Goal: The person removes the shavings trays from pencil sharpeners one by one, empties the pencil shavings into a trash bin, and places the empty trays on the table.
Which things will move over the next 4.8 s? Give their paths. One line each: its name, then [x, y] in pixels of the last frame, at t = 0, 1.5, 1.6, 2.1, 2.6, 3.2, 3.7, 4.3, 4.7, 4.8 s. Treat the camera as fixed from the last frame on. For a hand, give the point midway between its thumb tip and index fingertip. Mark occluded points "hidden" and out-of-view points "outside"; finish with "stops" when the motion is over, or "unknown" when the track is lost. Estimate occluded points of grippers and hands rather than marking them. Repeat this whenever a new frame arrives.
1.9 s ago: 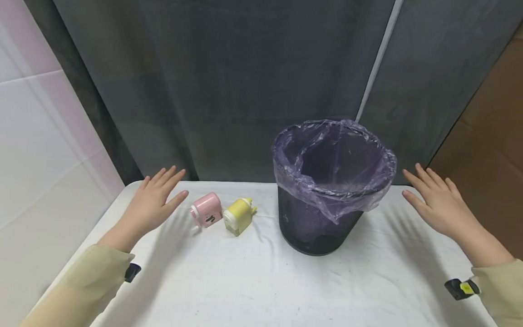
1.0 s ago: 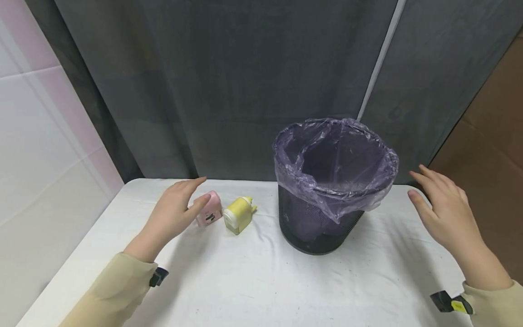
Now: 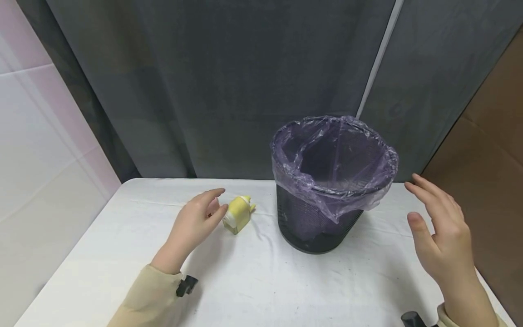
yellow pencil sharpener: [239, 214] [239, 214] [239, 214] [239, 211] [239, 213] [246, 222] [251, 229] [260, 237] [267, 244] [268, 245]
left hand: [215, 198] [227, 206] [227, 206] [225, 207] [225, 209] [230, 218] [236, 225] [244, 234] [251, 242] [252, 244]
right hand: [396, 196] [323, 238] [321, 238] [310, 245] [295, 250] [289, 248] [282, 251] [276, 250] stops

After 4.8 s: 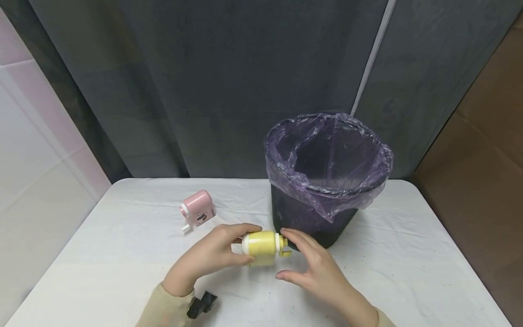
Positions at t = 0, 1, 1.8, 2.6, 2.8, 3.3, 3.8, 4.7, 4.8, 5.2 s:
yellow pencil sharpener: [262, 246] [274, 257] [283, 261] [303, 253] [304, 255] [305, 258] [306, 261] [305, 262] [305, 261] [306, 256]
left hand: [247, 244] [258, 256] [263, 259] [267, 253] [269, 255] [275, 262] [273, 266] [272, 266] [271, 265] [272, 259]
right hand: [267, 252] [266, 257] [275, 262] [293, 254] [294, 254] [296, 258] [297, 261] [295, 262] [296, 262] [296, 257]

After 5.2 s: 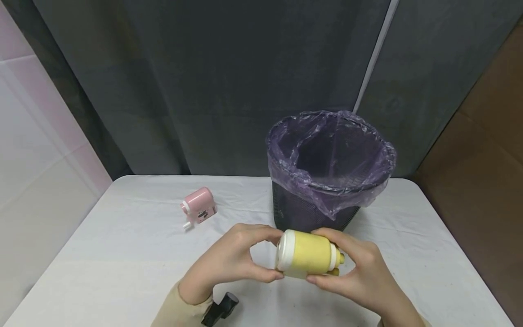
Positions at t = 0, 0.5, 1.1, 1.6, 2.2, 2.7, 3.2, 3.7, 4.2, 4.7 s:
yellow pencil sharpener: [308, 253] [310, 251] [309, 252] [311, 253] [312, 253] [313, 253] [328, 245] [322, 247] [320, 251] [314, 260]
clear yellow shavings tray: hidden hidden [278, 255] [278, 255] [278, 254] [278, 253] [276, 242] [272, 239] stops
left hand: [273, 257] [274, 255] [273, 255] [270, 253] [268, 253] [267, 252] [253, 240] [250, 238] stops
right hand: [298, 254] [300, 251] [300, 253] [301, 252] [301, 253] [302, 254] [316, 245] [311, 249] [309, 254] [304, 261]

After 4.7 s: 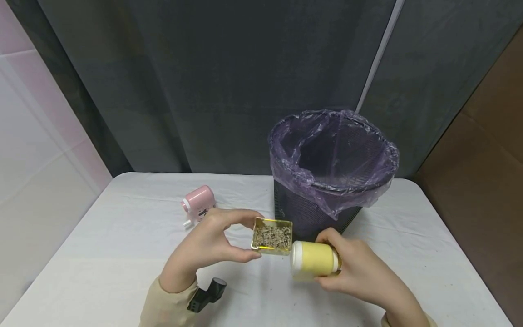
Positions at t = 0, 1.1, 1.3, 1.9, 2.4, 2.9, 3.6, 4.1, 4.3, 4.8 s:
yellow pencil sharpener: [315, 260] [312, 266] [311, 267] [310, 269] [310, 269] [311, 271] [313, 273] stops
clear yellow shavings tray: [272, 236] [270, 233] [270, 233] [268, 231] [267, 228] [266, 227] [255, 218] [250, 213] [248, 210] [246, 203]
left hand: [249, 236] [247, 233] [247, 233] [247, 233] [245, 229] [244, 229] [232, 219] [227, 216] [225, 213] [224, 206]
right hand: [305, 261] [303, 267] [304, 267] [302, 268] [303, 268] [302, 272] [300, 276] [301, 272] [307, 265] [342, 230]

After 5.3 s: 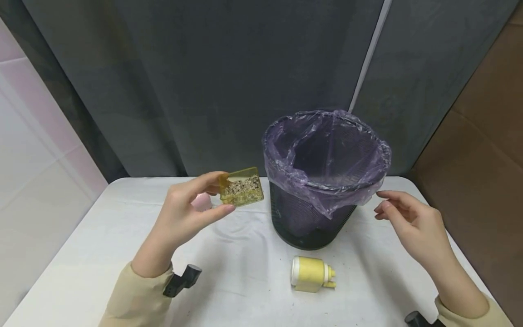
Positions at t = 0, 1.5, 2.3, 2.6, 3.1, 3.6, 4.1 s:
clear yellow shavings tray: [242, 187] [256, 155] [270, 146] [275, 144] [278, 136] [286, 127] hidden
left hand: [222, 192] [235, 160] [248, 153] [253, 150] [259, 141] [266, 133] unknown
right hand: [366, 200] [374, 163] [364, 162] stops

